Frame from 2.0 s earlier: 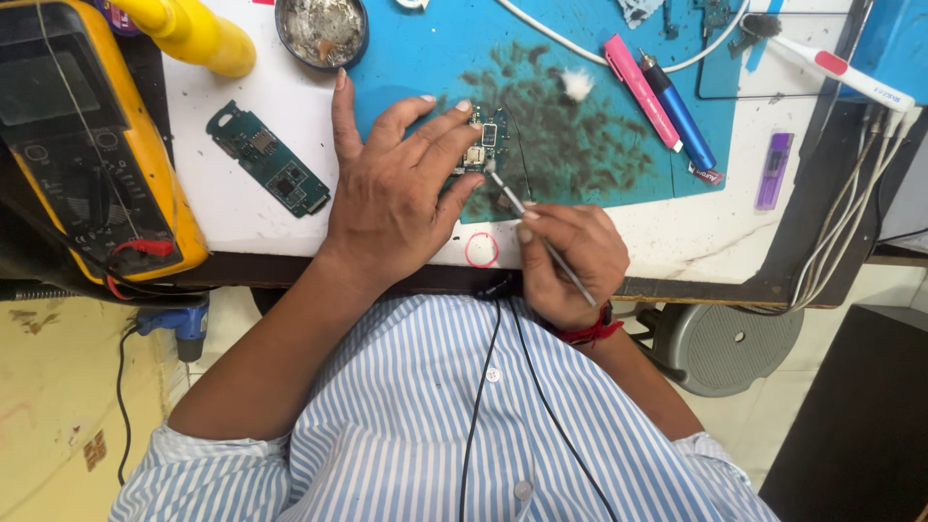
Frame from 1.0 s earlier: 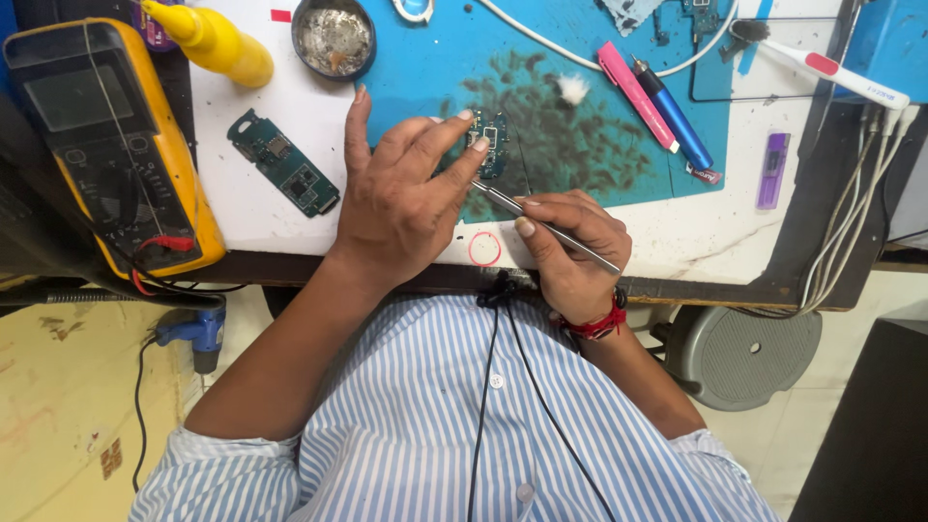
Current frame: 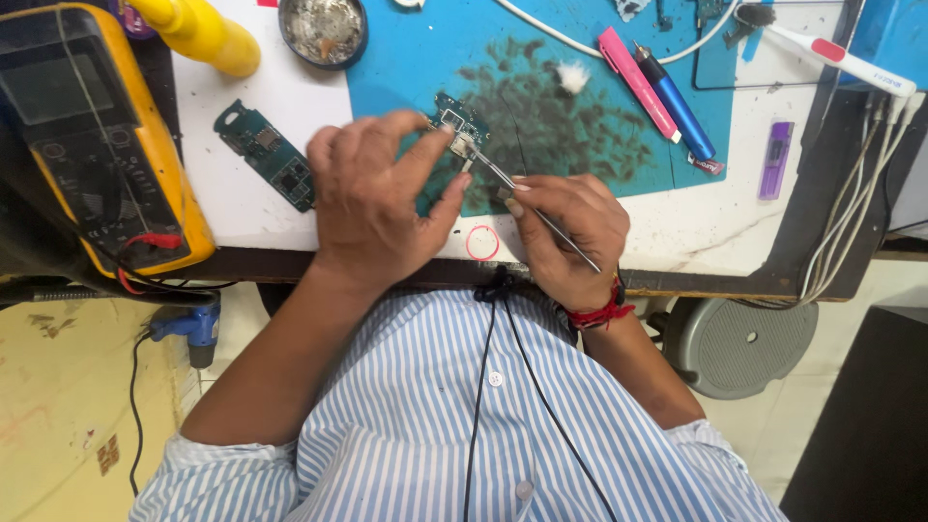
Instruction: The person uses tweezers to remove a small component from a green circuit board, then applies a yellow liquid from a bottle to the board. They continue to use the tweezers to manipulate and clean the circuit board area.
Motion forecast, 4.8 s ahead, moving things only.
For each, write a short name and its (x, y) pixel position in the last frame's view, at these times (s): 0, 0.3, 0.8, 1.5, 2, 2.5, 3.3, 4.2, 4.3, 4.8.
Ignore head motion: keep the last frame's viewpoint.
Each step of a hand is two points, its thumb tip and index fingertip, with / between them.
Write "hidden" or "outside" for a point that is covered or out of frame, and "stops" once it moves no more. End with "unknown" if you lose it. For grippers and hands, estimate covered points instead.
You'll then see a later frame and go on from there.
metal tweezers: (535, 207) (528, 206) (526, 212) (525, 217) (530, 215) (571, 202) (524, 207) (524, 205) (521, 197) (521, 195)
green circuit board with silver sockets: (455, 135) (453, 137) (455, 134) (457, 135) (458, 135) (464, 151) (463, 130) stops
left hand: (466, 182)/(446, 141) (465, 185)/(449, 129) (467, 185)/(449, 131) (470, 184)/(451, 129) (469, 184)/(452, 130) (439, 157)/(459, 86) (455, 158)/(448, 129) stops
right hand: (514, 201)/(521, 191) (506, 198)/(512, 189) (509, 202)/(509, 192) (511, 208)/(507, 197) (520, 206)/(520, 197) (550, 190)/(560, 181) (505, 194)/(506, 182) (510, 196)/(511, 184) (507, 195)/(506, 182) (504, 190)/(502, 174)

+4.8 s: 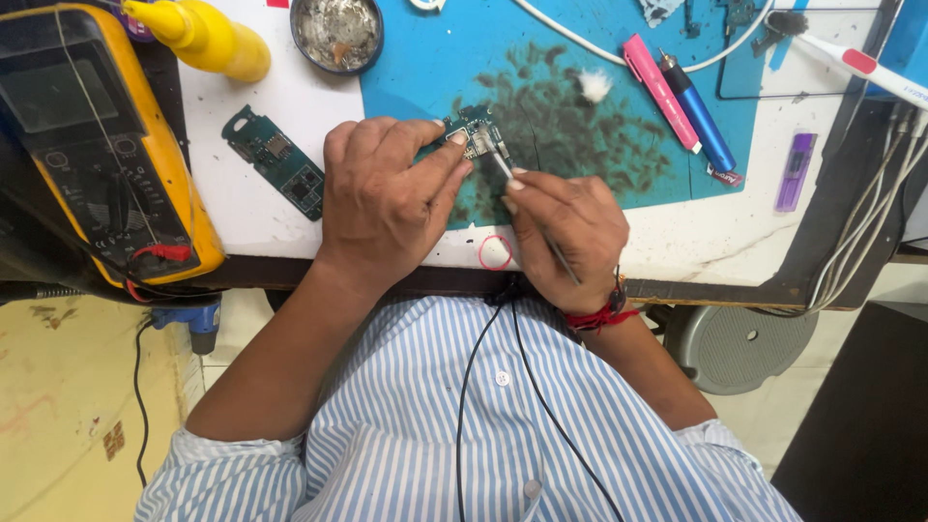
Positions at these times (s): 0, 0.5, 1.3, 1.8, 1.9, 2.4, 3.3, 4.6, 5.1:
metal tweezers: (532, 212) (529, 216) (536, 216) (547, 199) (546, 199) (535, 207) (528, 218) (534, 216) (542, 210)
right hand: (514, 205)/(513, 191) (513, 206)/(510, 193) (521, 218)/(524, 198) (530, 198)/(544, 172) (529, 198)/(541, 172) (518, 205)/(524, 185) (514, 214)/(514, 195) (517, 209)/(520, 193) (526, 206)/(529, 188)

